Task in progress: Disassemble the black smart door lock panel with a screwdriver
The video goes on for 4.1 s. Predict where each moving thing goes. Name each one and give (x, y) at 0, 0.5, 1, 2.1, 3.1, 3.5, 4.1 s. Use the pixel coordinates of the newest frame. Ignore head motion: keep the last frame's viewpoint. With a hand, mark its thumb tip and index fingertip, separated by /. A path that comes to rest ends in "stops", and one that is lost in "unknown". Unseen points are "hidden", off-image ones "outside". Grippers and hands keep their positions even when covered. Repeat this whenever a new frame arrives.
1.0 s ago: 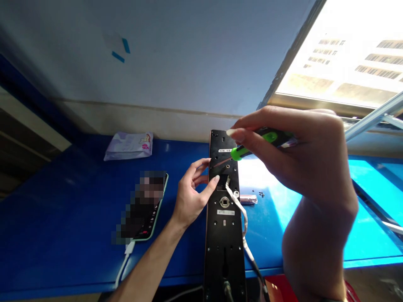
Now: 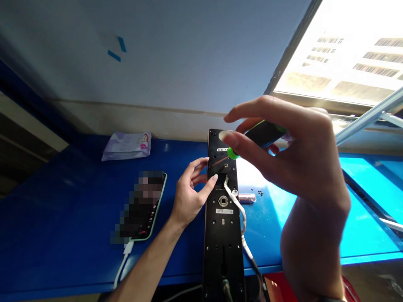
green and black screwdriver: (249, 141) (250, 143) (249, 143) (247, 140) (317, 162) (327, 168) (328, 167)
tiny black screw: (211, 166) (211, 166) (210, 166) (211, 167) (266, 174) (260, 181) (253, 186)
left hand: (218, 177)/(209, 161) (218, 176)/(209, 161) (218, 177)/(209, 161) (213, 172)/(212, 168) (263, 179)/(265, 183) (255, 182)/(256, 189) (254, 183)/(257, 188)
right hand: (231, 143)/(226, 129) (230, 140)/(230, 140) (229, 141)/(230, 133) (244, 144)/(229, 120) (310, 158)/(293, 136) (321, 164)/(304, 145) (322, 166)/(305, 144)

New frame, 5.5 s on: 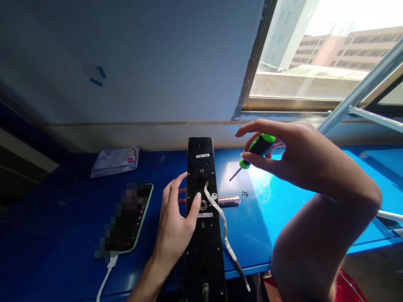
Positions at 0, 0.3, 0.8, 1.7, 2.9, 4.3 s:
green and black screwdriver: (251, 156) (230, 158) (220, 170) (223, 178) (215, 195) (224, 194)
black lock back plate: (203, 216) (203, 216) (199, 209) (195, 178) (196, 178) (210, 179)
black smart lock body: (203, 220) (203, 220) (199, 214) (195, 183) stops
left hand: (197, 193)/(188, 175) (194, 204)/(187, 186) (189, 198)/(182, 186) (189, 169)/(184, 162) (189, 174)/(184, 162) (196, 164)/(198, 142)
right hand: (244, 157)/(234, 140) (227, 156)/(222, 141) (221, 167)/(219, 155) (216, 177)/(218, 169) (210, 181)/(213, 171) (227, 144)/(219, 140)

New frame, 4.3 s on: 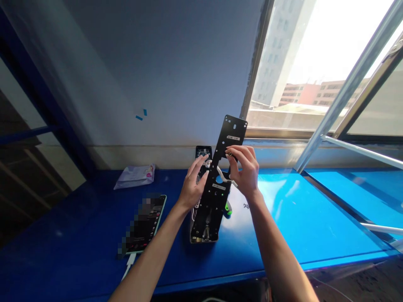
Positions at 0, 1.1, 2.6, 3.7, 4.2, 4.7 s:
black lock back plate: (219, 180) (256, 194) (257, 201) (258, 201) stops
left hand: (207, 173)/(209, 157) (218, 175)/(216, 182) (246, 194)/(249, 197) (250, 201)/(248, 194) (245, 194)/(247, 194) (208, 180)/(213, 173)
right hand: (230, 156)/(224, 154) (249, 164)/(249, 157) (243, 176)/(243, 171) (244, 177)/(244, 173) (247, 171)/(247, 165) (231, 170)/(231, 169)

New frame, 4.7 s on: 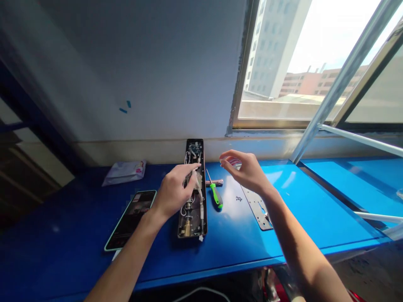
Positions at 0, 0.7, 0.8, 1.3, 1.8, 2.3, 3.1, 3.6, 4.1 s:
white wrapped cable: (200, 195) (200, 195) (200, 195) (205, 202) (212, 201) (209, 202) (207, 203) (207, 203) (209, 199)
left hand: (195, 174)/(201, 166) (186, 180)/(186, 169) (186, 184)/(186, 172) (183, 191)/(184, 175) (199, 200)/(194, 185) (195, 194)/(194, 186) (188, 162)/(190, 155) (190, 162)/(192, 156) (191, 163)/(192, 158)
right hand: (219, 162)/(220, 161) (191, 180)/(191, 172) (191, 180)/(190, 173) (195, 176)/(194, 170) (199, 175)/(198, 168) (196, 177)/(197, 169) (199, 159)/(198, 152) (202, 171)/(195, 158) (200, 164)/(195, 161)

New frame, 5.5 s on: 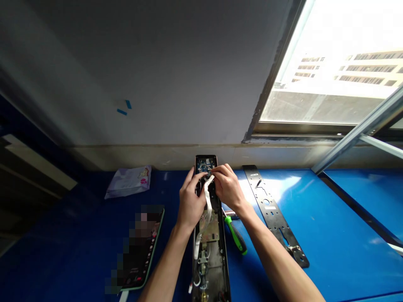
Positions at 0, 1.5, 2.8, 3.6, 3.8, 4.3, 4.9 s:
white wrapped cable: (205, 216) (272, 196) (271, 215) stops
small square metal plate: (210, 226) (210, 226) (210, 226) (209, 226) (210, 226) (253, 197) (247, 202)
left hand: (204, 183)/(208, 174) (244, 198)/(253, 197) (196, 194)/(201, 182) (197, 199)/(203, 186) (198, 199)/(203, 185) (236, 201)/(243, 197) (242, 208)/(246, 208)
right hand: (205, 179)/(206, 172) (257, 200)/(258, 199) (214, 213)/(210, 203) (208, 227)/(206, 214) (205, 224)/(204, 214) (255, 195)/(252, 188) (242, 199)/(241, 190)

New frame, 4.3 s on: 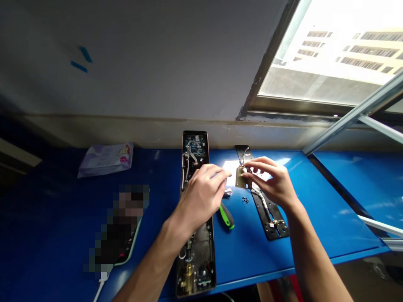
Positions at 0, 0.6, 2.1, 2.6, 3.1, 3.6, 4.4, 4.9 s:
green and black screwdriver: (224, 212) (224, 212) (224, 212) (224, 212) (224, 212) (224, 212) (218, 210) (235, 186)
small square metal plate: (242, 176) (237, 181) (240, 185) stops
small black ring part: hidden hidden (196, 196) (232, 177) (239, 180) stops
left hand: (225, 181)/(232, 176) (231, 188)/(234, 188) (183, 184)/(194, 175) (211, 179)/(221, 173) (227, 188)/(233, 188) (225, 189)/(232, 190) (189, 187)/(193, 172) (183, 209)/(185, 188)
right hand: (245, 174)/(242, 168) (231, 179)/(230, 170) (193, 201)/(192, 198) (231, 180)/(228, 177) (239, 185)/(239, 180) (238, 186)/(239, 180) (218, 210)/(224, 206) (231, 188)/(234, 188)

